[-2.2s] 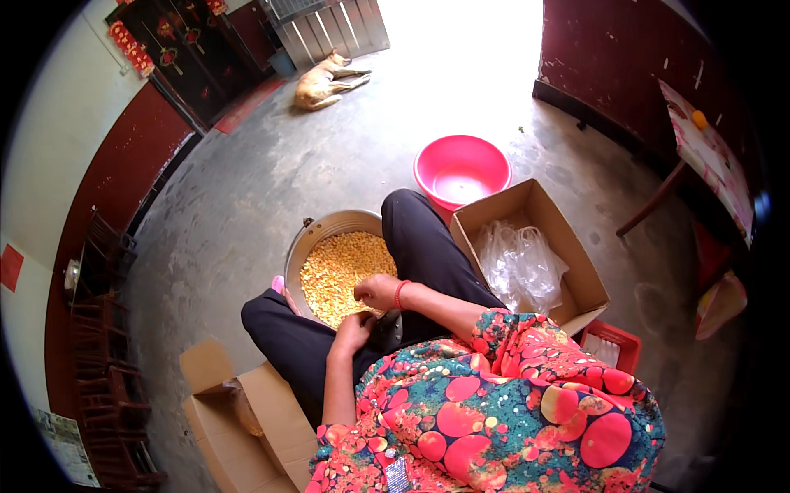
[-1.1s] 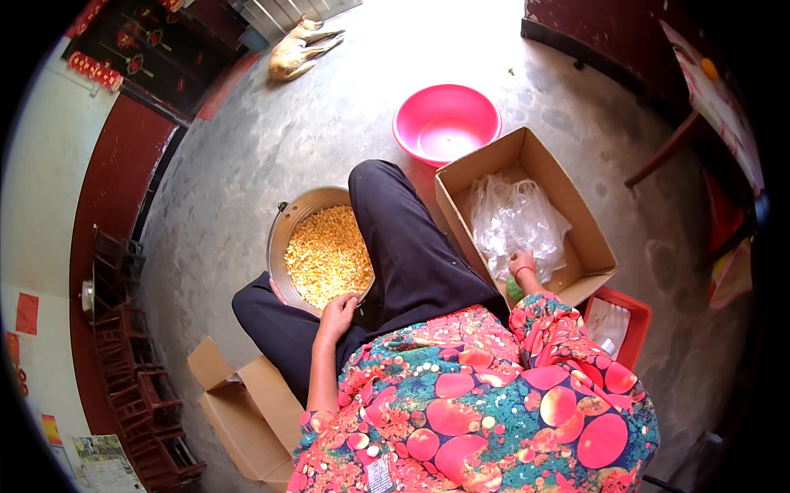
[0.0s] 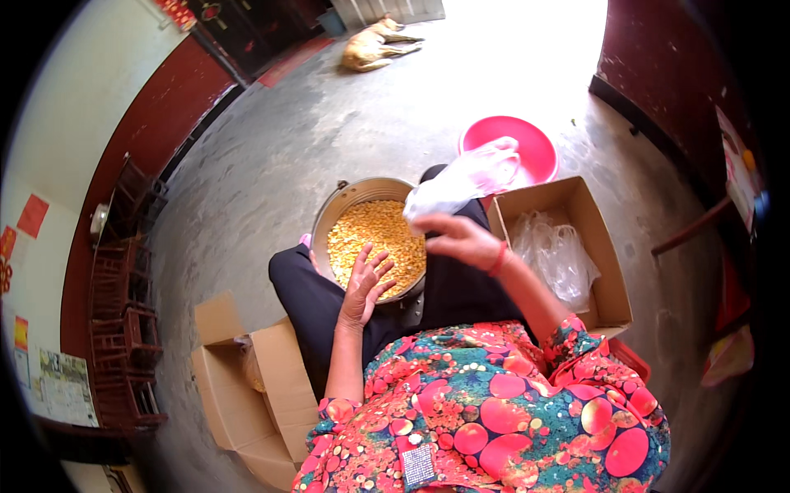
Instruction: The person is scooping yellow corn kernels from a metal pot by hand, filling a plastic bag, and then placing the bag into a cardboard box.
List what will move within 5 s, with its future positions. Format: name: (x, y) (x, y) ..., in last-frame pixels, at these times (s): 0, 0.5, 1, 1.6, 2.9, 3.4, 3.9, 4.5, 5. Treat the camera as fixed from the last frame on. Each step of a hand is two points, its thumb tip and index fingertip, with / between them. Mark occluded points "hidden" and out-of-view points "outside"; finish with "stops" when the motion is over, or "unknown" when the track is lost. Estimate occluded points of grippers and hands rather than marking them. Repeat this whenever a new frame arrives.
clear plastic bag: (457, 182) (375, 250) (384, 234) (380, 266) (384, 256) (389, 278) (400, 275) (389, 274) (402, 272)
left hand: (373, 274)/(370, 248) (357, 263)/(367, 258) (343, 262)/(350, 259) (369, 264)/(355, 249) (357, 265)/(325, 255) (359, 269)/(328, 250) (367, 271)/(365, 252) (337, 269)/(334, 261) (383, 271)/(344, 245)
right hand: (431, 250)/(418, 229) (398, 260)/(401, 237) (412, 225)/(415, 222) (398, 254)/(393, 249) (409, 227)/(405, 230) (401, 270)/(391, 268) (413, 246)/(403, 244) (405, 238)/(400, 238) (410, 230)/(405, 235)

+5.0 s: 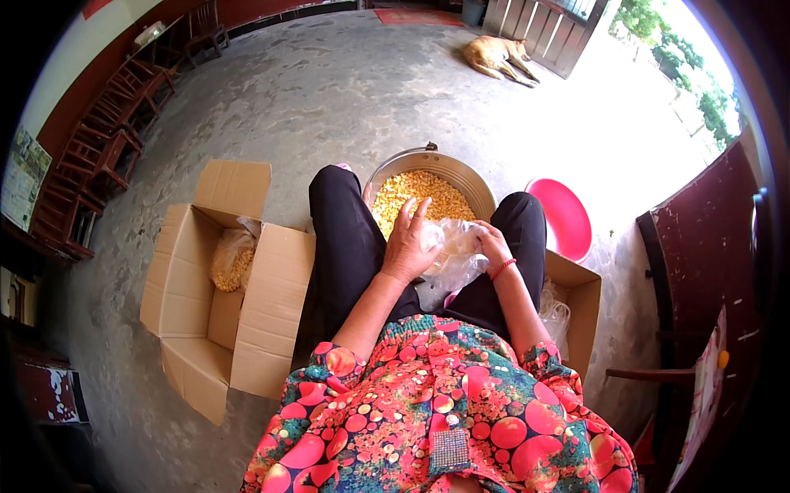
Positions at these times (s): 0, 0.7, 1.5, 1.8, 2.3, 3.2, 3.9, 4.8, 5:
clear plastic bag: (449, 256) (431, 251) (438, 246) (437, 247) (442, 248) (441, 237) (427, 236) (447, 213) (438, 225)
left hand: (438, 245)/(427, 200) (391, 216)/(397, 214) (394, 212)/(400, 222) (414, 220)/(418, 228) (421, 224)/(424, 223) (417, 236)/(410, 224) (391, 213)/(397, 214) (400, 201)/(407, 206) (396, 203)/(400, 204)
right hand: (473, 226)/(465, 226) (465, 251)/(459, 238) (464, 233)/(460, 214) (465, 240)/(452, 224) (459, 245)/(448, 244) (451, 233)/(461, 212) (431, 263)/(430, 240) (393, 249)/(391, 238) (405, 269)/(404, 263)

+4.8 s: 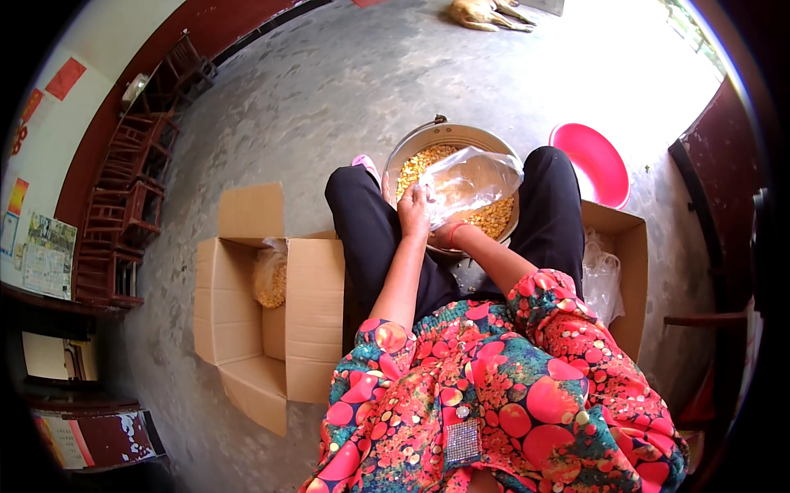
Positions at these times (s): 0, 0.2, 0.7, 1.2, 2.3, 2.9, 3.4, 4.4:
left hand: (418, 184)/(427, 187) (415, 187)/(420, 186) (419, 191)/(415, 187) (425, 197)/(417, 191) (434, 215)/(438, 199) (444, 220)/(428, 192) (456, 218)/(430, 194) (443, 219)/(429, 194)
right hand: (425, 232)/(422, 221) (442, 249)/(441, 242) (462, 221)/(460, 227) (449, 221)/(450, 227) (464, 215)/(462, 221) (463, 240)/(464, 241) (453, 248)/(460, 242) (459, 243)/(452, 233)

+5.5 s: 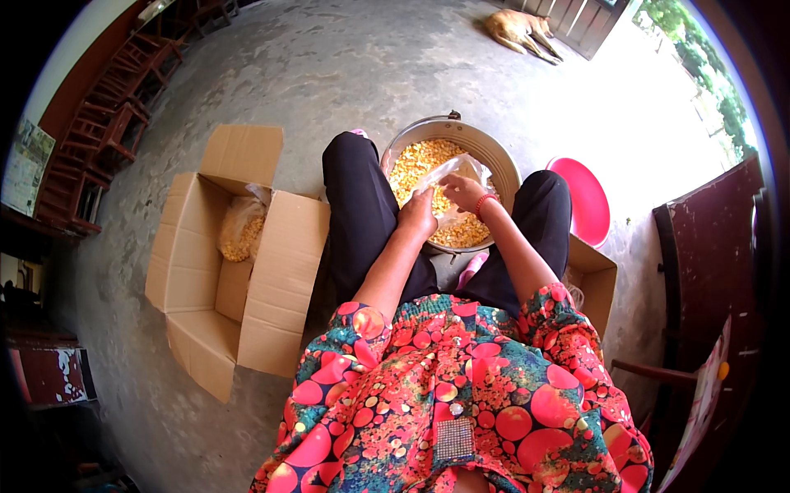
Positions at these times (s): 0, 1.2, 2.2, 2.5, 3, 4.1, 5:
clear plastic bag: (452, 185) (464, 199) (465, 199) (464, 196) (458, 194) (459, 197) (464, 201)
right hand: (445, 196)/(443, 186) (450, 242)/(452, 241) (432, 235)/(437, 233) (457, 234)/(461, 237) (449, 226)/(450, 232) (463, 202)/(460, 186) (438, 245)/(440, 236)

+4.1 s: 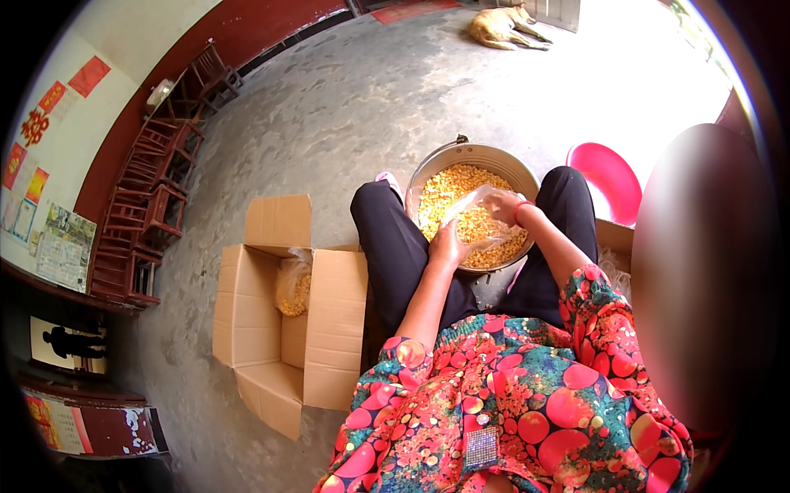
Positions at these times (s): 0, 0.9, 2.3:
right hand: (488, 220)/(482, 206) (475, 267)/(476, 258) (474, 263)/(477, 261)

